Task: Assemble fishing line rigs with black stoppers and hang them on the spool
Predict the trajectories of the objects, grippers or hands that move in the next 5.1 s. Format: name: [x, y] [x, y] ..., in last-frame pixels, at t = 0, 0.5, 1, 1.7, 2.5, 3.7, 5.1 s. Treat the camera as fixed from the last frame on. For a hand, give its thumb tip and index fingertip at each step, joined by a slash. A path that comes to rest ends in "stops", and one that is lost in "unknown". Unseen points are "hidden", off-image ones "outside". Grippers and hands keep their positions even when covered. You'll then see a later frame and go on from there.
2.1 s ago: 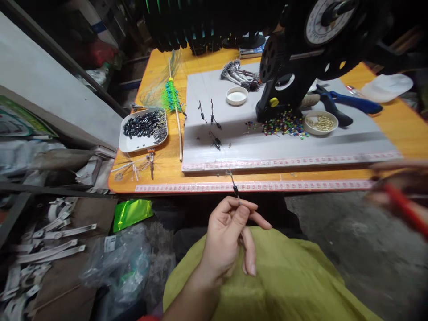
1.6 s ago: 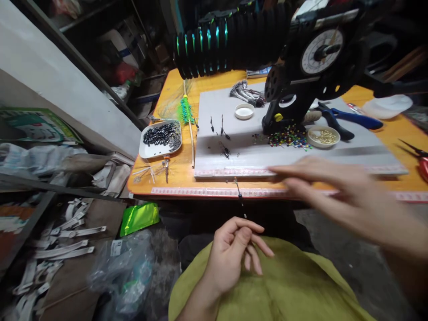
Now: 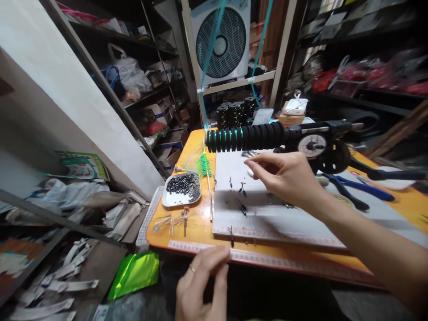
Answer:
fishing line rig with black stoppers: [244, 193] [261, 225] [264, 263] [262, 250] hidden [262, 285] [267, 288]
right hand: [245, 166]/[246, 171] [258, 188]/[257, 194] [253, 202]/[256, 203] [256, 197]/[255, 204] [248, 174]/[271, 191] [258, 252]/[265, 264] [257, 249]/[255, 259]

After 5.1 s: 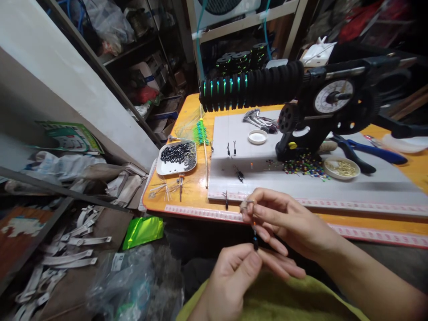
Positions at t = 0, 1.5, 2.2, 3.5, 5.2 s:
left hand: [254, 247]/[293, 280] [254, 249]/[295, 287] [257, 250]/[295, 293] [258, 249]/[293, 287] [260, 240]/[295, 279]
right hand: [251, 210]/[248, 219] [254, 245]/[248, 251] [254, 243]/[249, 252] [251, 185]/[250, 197] [253, 200]/[251, 209]

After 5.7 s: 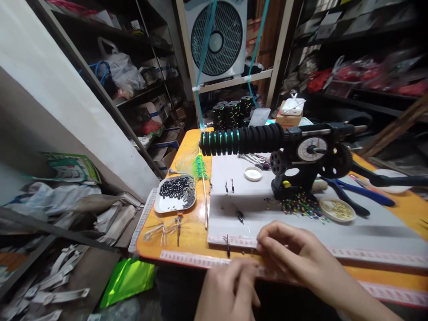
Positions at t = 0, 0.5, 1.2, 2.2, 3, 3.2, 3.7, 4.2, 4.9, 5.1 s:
fishing line rig with black stoppers: [265, 264] [263, 240] stops
fishing line rig with black stoppers: [233, 188] [237, 202] [248, 233] [263, 299] [256, 237] [256, 274] [257, 283] [256, 290] [256, 295] [255, 297]
left hand: [245, 244]/[256, 251] [250, 184]/[251, 189] [243, 239]/[264, 265] [253, 281]/outside [257, 223]/[264, 241] [249, 231]/[263, 254] [251, 255]/[274, 281] [248, 267]/[273, 299] [249, 275]/[274, 312] [252, 270]/[270, 289]
right hand: [259, 238]/[261, 251] [277, 227]/[271, 213] [243, 207]/[246, 226] [252, 205]/[264, 226] [249, 196]/[249, 216] [242, 189]/[265, 210] [244, 186]/[266, 209] [244, 190]/[265, 212] [247, 189]/[267, 210] [246, 195]/[246, 211]

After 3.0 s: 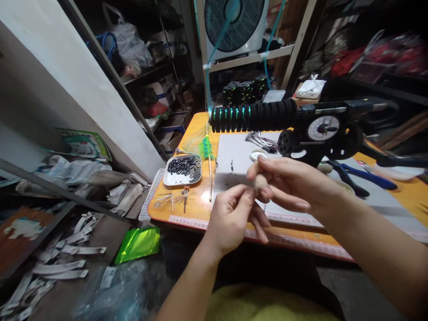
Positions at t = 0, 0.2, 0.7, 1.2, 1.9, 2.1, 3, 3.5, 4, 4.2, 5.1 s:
fishing line rig with black stoppers: [256, 203] [253, 232] [253, 239] [252, 244] [251, 247] [251, 248] [251, 221] [254, 233] [257, 235] stops
left hand: [259, 187]/[263, 205] [251, 195]/[262, 215] [250, 215]/[269, 236] [247, 225]/[266, 249] [247, 231]/[265, 259] [250, 228]/[264, 243] [255, 201]/[249, 216] [256, 217]/[262, 233] [258, 224]/[267, 223] [260, 231]/[267, 235] [254, 228]/[262, 240]
right hand: [255, 163]/[252, 182] [248, 157]/[268, 178] [250, 157]/[269, 179] [250, 160]/[268, 181] [253, 159]/[270, 179] [252, 162]/[250, 179] [246, 159]/[258, 180] [248, 160]/[257, 179] [251, 159]/[260, 180] [252, 159]/[261, 179] [252, 159]/[256, 178]

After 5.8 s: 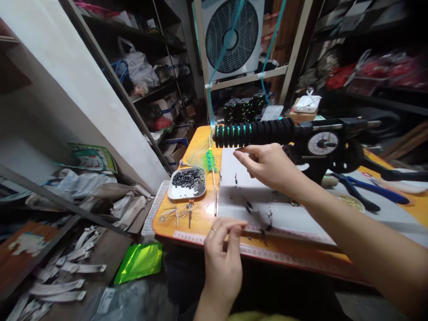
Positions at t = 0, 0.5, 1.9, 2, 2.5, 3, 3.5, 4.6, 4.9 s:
fishing line rig with black stoppers: [236, 181] [236, 181] [236, 181] [236, 181] [248, 206] [251, 204] [258, 252] [248, 231] [252, 229]
left hand: [239, 220]/[245, 223] [261, 224]/[266, 223] [260, 212]/[266, 211] [259, 212]/[265, 211] [238, 223]/[244, 219] [249, 205]/[255, 202] [250, 236]/[272, 268] [246, 191]/[262, 205] [250, 198]/[260, 214]
right hand: [234, 154]/[235, 164] [239, 147]/[232, 155] [238, 161]/[236, 160] [237, 158]/[234, 161] [246, 167]/[242, 185] [249, 184]/[248, 200] [250, 190]/[254, 208] [247, 195]/[250, 212] [248, 173]/[250, 193]

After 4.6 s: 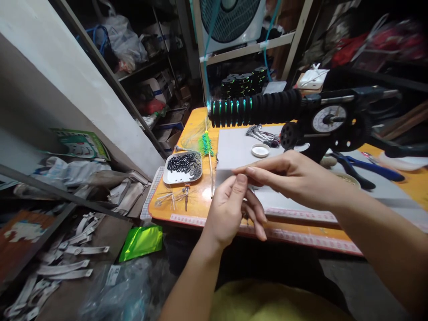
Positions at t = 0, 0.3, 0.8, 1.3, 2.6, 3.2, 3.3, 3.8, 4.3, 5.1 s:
fishing line rig with black stoppers: [245, 212] [248, 210] [250, 244] [250, 249] [247, 239] [246, 243] [247, 245] [248, 249] [249, 251] [256, 233]
left hand: [244, 172]/[259, 186] [248, 179]/[258, 195] [246, 212]/[265, 232] [242, 229]/[264, 253] [244, 238]/[260, 237] [236, 244]/[244, 252] [238, 245]/[245, 252] [238, 250]/[244, 255] [238, 253]/[242, 255] [247, 173]/[250, 182]
right hand: [245, 176]/[247, 193] [247, 153]/[248, 174] [243, 151]/[264, 169] [242, 152]/[260, 172] [246, 225]/[243, 229] [243, 230]/[242, 237] [244, 230]/[242, 237] [248, 228]/[244, 235] [249, 225]/[245, 235] [255, 221]/[255, 227]

